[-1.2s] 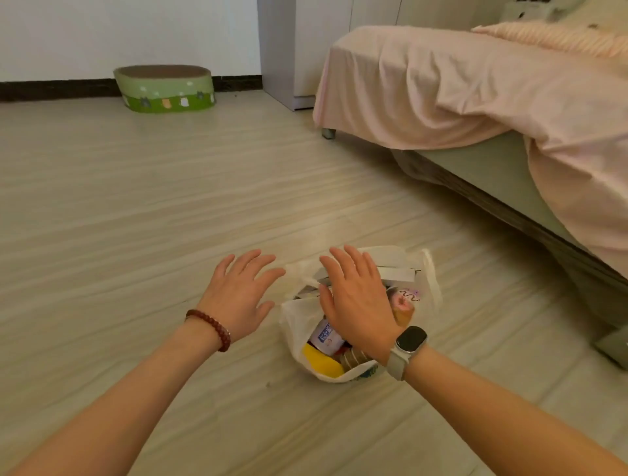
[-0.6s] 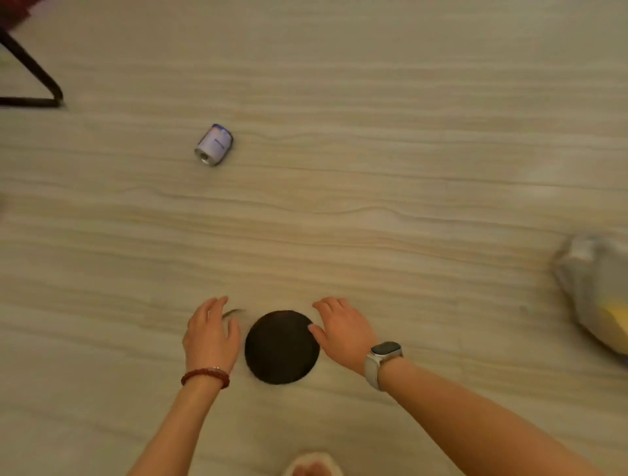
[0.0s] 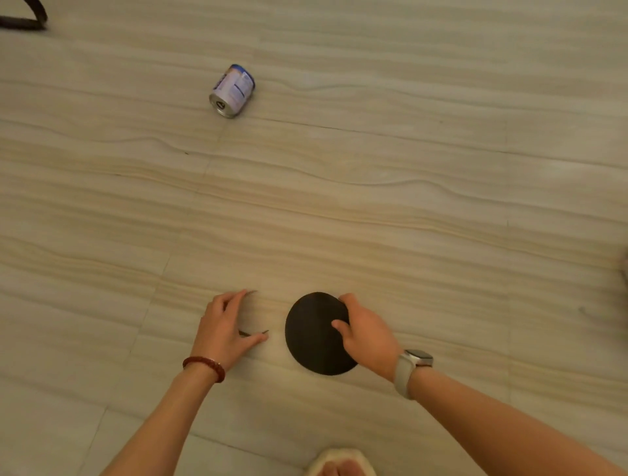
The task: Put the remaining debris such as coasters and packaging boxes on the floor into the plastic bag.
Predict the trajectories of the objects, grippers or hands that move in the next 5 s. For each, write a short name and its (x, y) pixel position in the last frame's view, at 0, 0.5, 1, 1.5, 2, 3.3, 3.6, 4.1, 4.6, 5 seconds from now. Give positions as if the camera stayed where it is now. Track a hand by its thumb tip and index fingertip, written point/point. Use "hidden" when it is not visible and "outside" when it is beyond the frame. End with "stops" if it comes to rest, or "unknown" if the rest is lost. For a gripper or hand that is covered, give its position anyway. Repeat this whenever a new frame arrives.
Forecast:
round coaster with black back and bear face: (323, 333) outside outside outside outside stops
thin dark-framed eyeglasses: (241, 316) (520, 237) outside outside outside hidden hidden hidden hidden hidden
left hand: (269, 332)/(247, 285) (583, 268)/(535, 188) outside outside outside (420, 185)/(407, 151) (226, 195)/(214, 166) unknown
right hand: (332, 315)/(335, 298) outside outside outside outside (519, 204)/(506, 171) (458, 198)/(434, 172) unknown

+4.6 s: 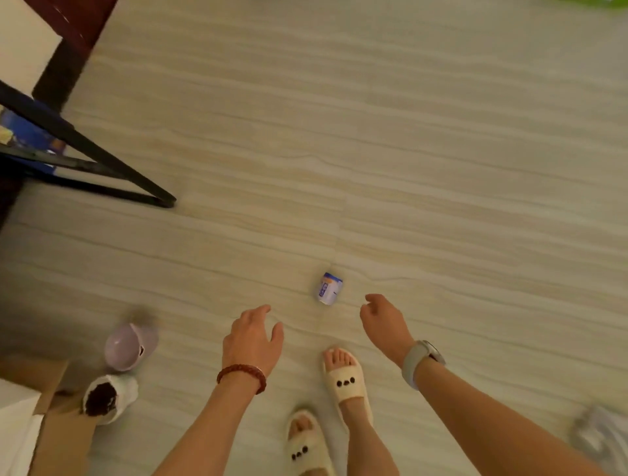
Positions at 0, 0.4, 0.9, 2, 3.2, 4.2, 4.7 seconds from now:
lavender and blue can: (330, 289) (328, 284) (366, 297) outside outside outside outside
white plastic bag of clutter: (603, 440) (603, 440) (603, 440) (603, 440) outside outside outside
left hand: (277, 320)/(268, 302) (267, 288)/(264, 276) (325, 269)/(330, 256) outside outside outside outside
right hand: (364, 307)/(367, 296) (315, 284)/(335, 287) (356, 290)/(371, 295) outside outside outside outside

